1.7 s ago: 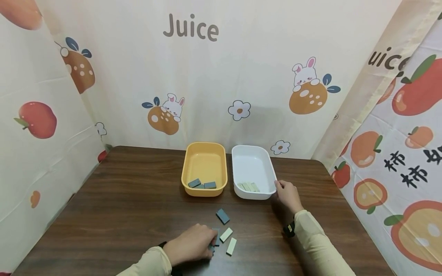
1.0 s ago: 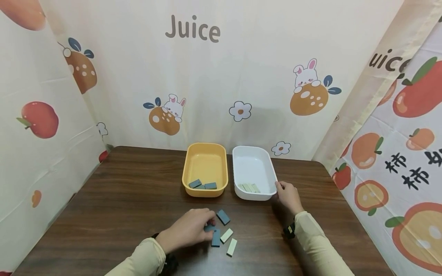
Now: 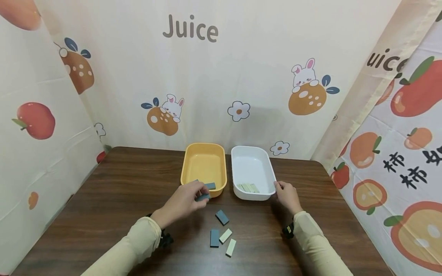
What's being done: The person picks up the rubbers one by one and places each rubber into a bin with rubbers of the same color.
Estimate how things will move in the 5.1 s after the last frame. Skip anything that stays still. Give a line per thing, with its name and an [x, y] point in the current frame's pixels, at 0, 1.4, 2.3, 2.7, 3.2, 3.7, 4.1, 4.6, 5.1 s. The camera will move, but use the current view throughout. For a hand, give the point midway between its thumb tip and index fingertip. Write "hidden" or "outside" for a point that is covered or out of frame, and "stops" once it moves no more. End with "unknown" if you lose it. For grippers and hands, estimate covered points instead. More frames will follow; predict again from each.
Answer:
dark blue rubber: [203, 197] [198, 173] hidden hidden hidden hidden [195, 175] stops
left hand: [208, 199] [202, 174] [199, 176] [198, 178] [198, 176] [199, 171] [196, 168] [188, 169] [185, 173]

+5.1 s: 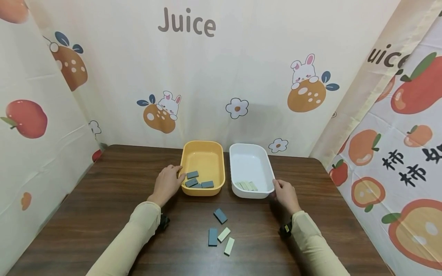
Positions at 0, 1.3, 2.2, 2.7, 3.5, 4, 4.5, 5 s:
right hand: [274, 184] [264, 185] [242, 205] [232, 217] [223, 234] [219, 239] stops

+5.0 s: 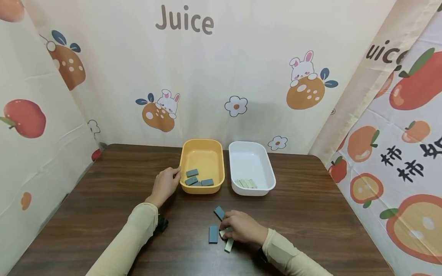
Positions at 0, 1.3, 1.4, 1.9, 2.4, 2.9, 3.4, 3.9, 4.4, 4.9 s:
pale green rubber: [225, 232] [226, 215] [227, 213] [234, 205] [240, 190] [250, 179] [255, 179] [255, 180] stops
right hand: [222, 238] [224, 217] [224, 215] [230, 205] [238, 189] [248, 179] [253, 178] stops

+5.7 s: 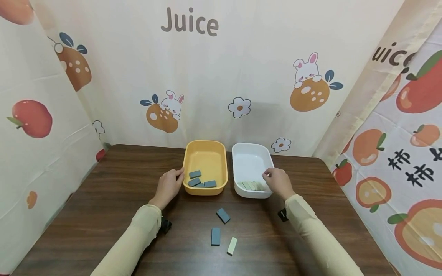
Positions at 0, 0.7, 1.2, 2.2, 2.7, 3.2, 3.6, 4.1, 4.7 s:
left hand: [183, 172] [183, 172] [183, 172] [190, 176] [201, 183] [214, 196] [220, 210] [223, 219] [222, 221]
right hand: [265, 176] [277, 177] [279, 181] stops

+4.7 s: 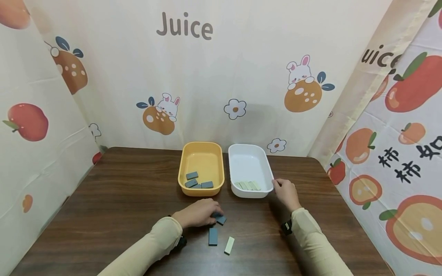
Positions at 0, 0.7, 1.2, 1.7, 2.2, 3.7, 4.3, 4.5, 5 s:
dark blue rubber: [220, 219] [219, 215] [219, 202] [212, 184] [206, 176] stops
left hand: [219, 221] [219, 218] [220, 204] [212, 187] [206, 179] [206, 176] [195, 168] [190, 168] [182, 170]

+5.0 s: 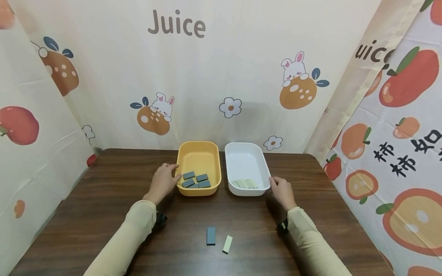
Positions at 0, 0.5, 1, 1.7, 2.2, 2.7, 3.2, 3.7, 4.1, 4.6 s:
right hand: [271, 180] [271, 181] [272, 180] [271, 180] [254, 192] [240, 206] [228, 231] [223, 245] [224, 246] [226, 244]

